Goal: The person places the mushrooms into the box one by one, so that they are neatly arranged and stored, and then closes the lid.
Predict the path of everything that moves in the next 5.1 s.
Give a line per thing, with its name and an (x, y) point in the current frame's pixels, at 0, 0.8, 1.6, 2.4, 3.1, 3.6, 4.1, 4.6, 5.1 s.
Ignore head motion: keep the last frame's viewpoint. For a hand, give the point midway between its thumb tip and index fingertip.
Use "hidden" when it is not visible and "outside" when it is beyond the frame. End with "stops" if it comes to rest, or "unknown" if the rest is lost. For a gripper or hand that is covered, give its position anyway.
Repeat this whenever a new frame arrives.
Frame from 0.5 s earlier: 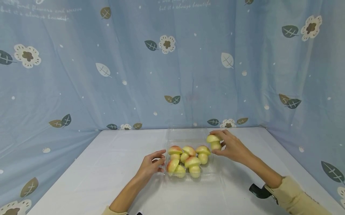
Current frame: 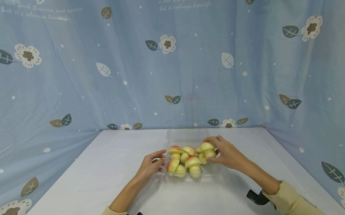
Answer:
pale yellow mushroom: (208, 150) (204, 157) (205, 161) stops
right hand: (205, 152) (201, 160) (202, 161) (205, 163) (208, 149) (211, 140) (210, 135) stops

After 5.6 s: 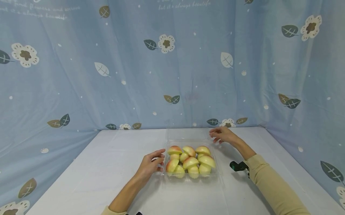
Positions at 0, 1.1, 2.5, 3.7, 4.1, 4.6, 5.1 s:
clear plastic box with hinged lid: (190, 160) (189, 153) (189, 151) stops
left hand: (163, 155) (160, 152) (158, 149) (161, 153) stops
right hand: (210, 133) (210, 128) (214, 138) (215, 149) stops

